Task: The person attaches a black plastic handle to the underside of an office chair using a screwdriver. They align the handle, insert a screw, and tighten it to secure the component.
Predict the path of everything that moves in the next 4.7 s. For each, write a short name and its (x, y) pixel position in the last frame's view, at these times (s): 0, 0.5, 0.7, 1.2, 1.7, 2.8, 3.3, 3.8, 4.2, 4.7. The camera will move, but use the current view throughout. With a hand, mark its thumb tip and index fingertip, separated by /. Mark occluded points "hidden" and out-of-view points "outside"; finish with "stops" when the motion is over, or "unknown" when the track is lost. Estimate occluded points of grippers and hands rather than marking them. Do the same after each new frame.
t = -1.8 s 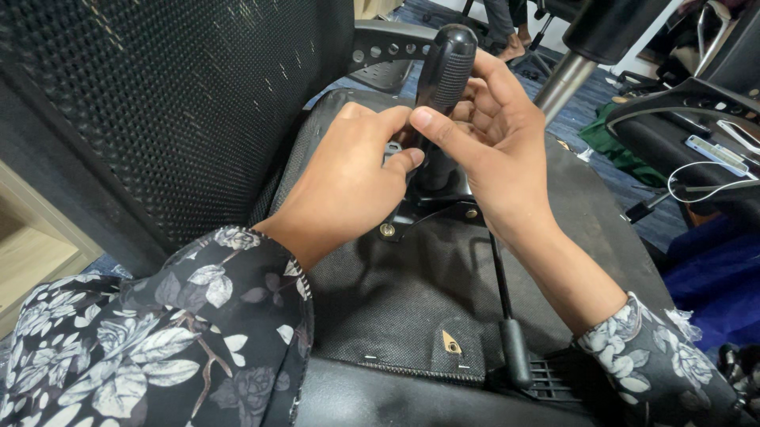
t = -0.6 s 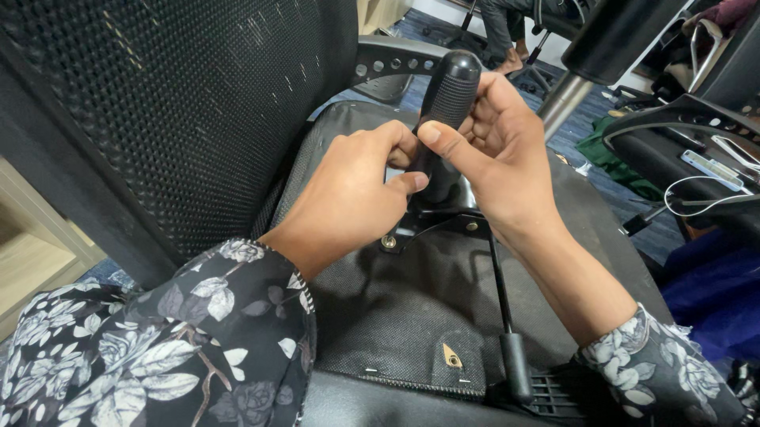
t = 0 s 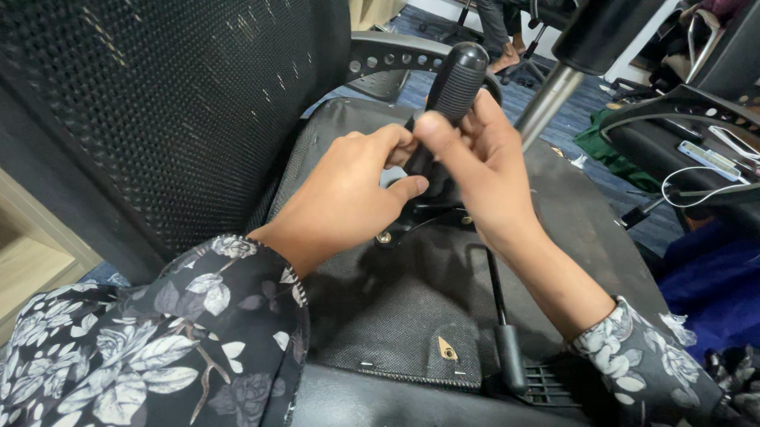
black-handled screwdriver: (444, 107) (455, 130) (481, 128) (611, 140) (676, 156) outside outside outside (471, 15) (473, 0)
left hand: (426, 182)/(413, 148) (400, 225)/(390, 208) (401, 215)/(397, 197) (400, 216)/(393, 192) (393, 204)/(389, 164) (469, 118)/(449, 77) (451, 79)/(455, 73) (456, 85)/(461, 69) (452, 91)/(459, 74) (437, 102)/(457, 89)
right hand: (430, 125)/(432, 103) (405, 176)/(404, 174) (429, 162)/(436, 152) (577, 147)/(553, 153) (644, 141)/(595, 161) outside/(476, 4) outside outside outside (469, 11)/outside

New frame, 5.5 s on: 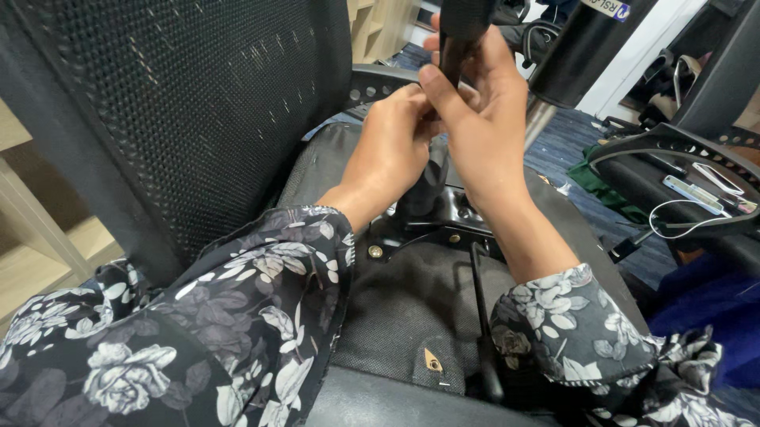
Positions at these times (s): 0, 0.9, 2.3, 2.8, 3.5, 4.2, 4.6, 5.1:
black-handled screwdriver: (456, 43) (487, 62) (498, 80) (531, 128) (599, 233) (591, 187) stops
left hand: (440, 121)/(453, 98) (425, 128)/(436, 114) (445, 132)/(450, 117) (449, 138)/(449, 117) (469, 230)/(485, 222) (530, 193)/(533, 184) (504, 202)/(509, 199) (501, 208)/(506, 207)
right hand: (424, 72)/(442, 20) (447, 103)/(469, 47) (453, 113)/(497, 75) (456, 105)/(491, 103) (599, 219)/(578, 227) (572, 183)/(569, 174) (564, 179)/(564, 180) (581, 195)/(589, 181)

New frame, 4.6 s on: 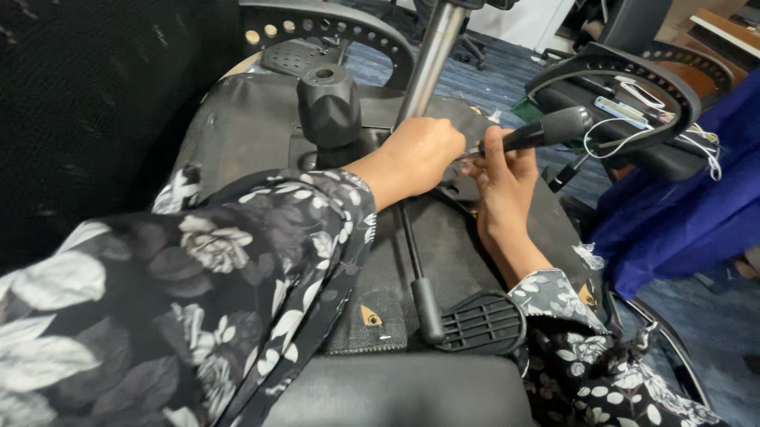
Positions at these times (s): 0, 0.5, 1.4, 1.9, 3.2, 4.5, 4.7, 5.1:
black-handled screwdriver: (525, 138) (522, 143) (509, 160) (515, 155) (515, 143) (518, 149) stops
left hand: (436, 162)/(441, 158) (434, 169)/(439, 168) (443, 176)/(438, 165) (439, 165)/(441, 168) stops
right hand: (493, 131)/(495, 131) (511, 147)/(519, 131) (513, 146)/(539, 141) (529, 145)/(539, 137) (506, 146)/(521, 135) (504, 150)/(518, 133) (505, 148)/(516, 140) (514, 154)/(528, 133)

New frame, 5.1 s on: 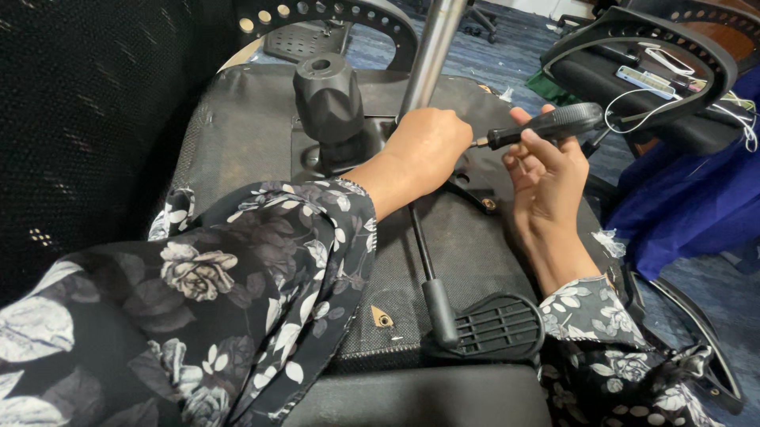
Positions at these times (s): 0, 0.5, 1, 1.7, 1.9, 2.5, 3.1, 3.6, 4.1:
left hand: (445, 146)/(448, 149) (449, 149)/(451, 149) (458, 143)/(458, 144) (460, 141)/(461, 140) (460, 144)/(461, 143) (463, 141)/(464, 142) (467, 145)/(474, 140) (455, 142)/(461, 139) (459, 139)/(464, 136)
right hand: (531, 134)/(546, 110) (534, 134)/(556, 101) (543, 136)/(556, 100) (513, 120)/(530, 112) (524, 119)/(532, 101) (508, 141)/(524, 109) (502, 140)/(504, 114) (491, 129)/(497, 130) (499, 121)/(506, 119)

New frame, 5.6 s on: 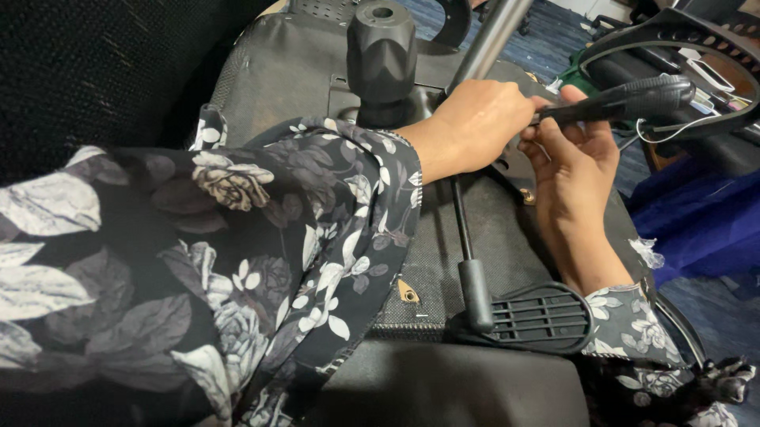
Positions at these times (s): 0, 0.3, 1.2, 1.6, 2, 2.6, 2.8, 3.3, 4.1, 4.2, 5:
black-handled screwdriver: (591, 108) (591, 134) (597, 115) (597, 108) (597, 113) (594, 105) (600, 115) (598, 105) (600, 123) (599, 127) (595, 119)
left hand: (501, 130)/(505, 125) (501, 136)/(509, 125) (507, 134)/(511, 132) (510, 129)/(515, 124) (507, 133)/(508, 136) (508, 133)/(510, 133) (504, 130)/(517, 110) (509, 129)/(517, 117) (503, 130)/(511, 129) (509, 131)/(511, 135) (502, 131)/(505, 132)
right hand: (548, 121)/(566, 92) (539, 115)/(536, 120) (542, 140)/(556, 93) (550, 123)/(553, 97) (551, 126)/(561, 102) (548, 130)/(561, 103) (548, 115)/(558, 108) (546, 122)/(561, 97) (549, 114)/(555, 117) (550, 117)/(561, 104) (556, 129)/(567, 100)

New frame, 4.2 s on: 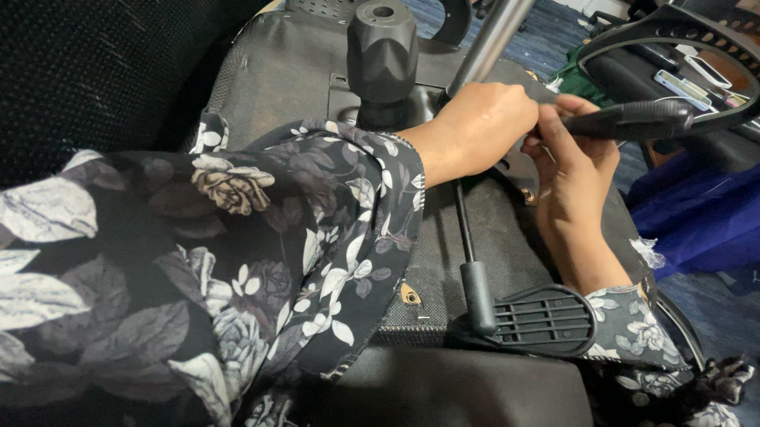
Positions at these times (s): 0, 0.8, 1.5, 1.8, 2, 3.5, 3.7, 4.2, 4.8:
black-handled screwdriver: (598, 123) (595, 115) (593, 112) (598, 121) (592, 106) (603, 94) (603, 104) (615, 92) (600, 74)
left hand: (508, 129)/(510, 133) (501, 129)/(504, 130) (505, 131)/(507, 132) (498, 127)/(503, 125) (506, 127)/(504, 131) (505, 125)/(519, 111) (502, 124)/(510, 122) (508, 128)/(526, 127) (507, 129)/(513, 108)
right hand: (549, 114)/(560, 101) (556, 126)/(566, 96) (540, 123)/(546, 96) (539, 113)/(544, 113) (542, 133)/(557, 102) (547, 113)/(560, 87) (540, 115)/(549, 96) (561, 108)/(565, 91) (563, 106)/(569, 90)

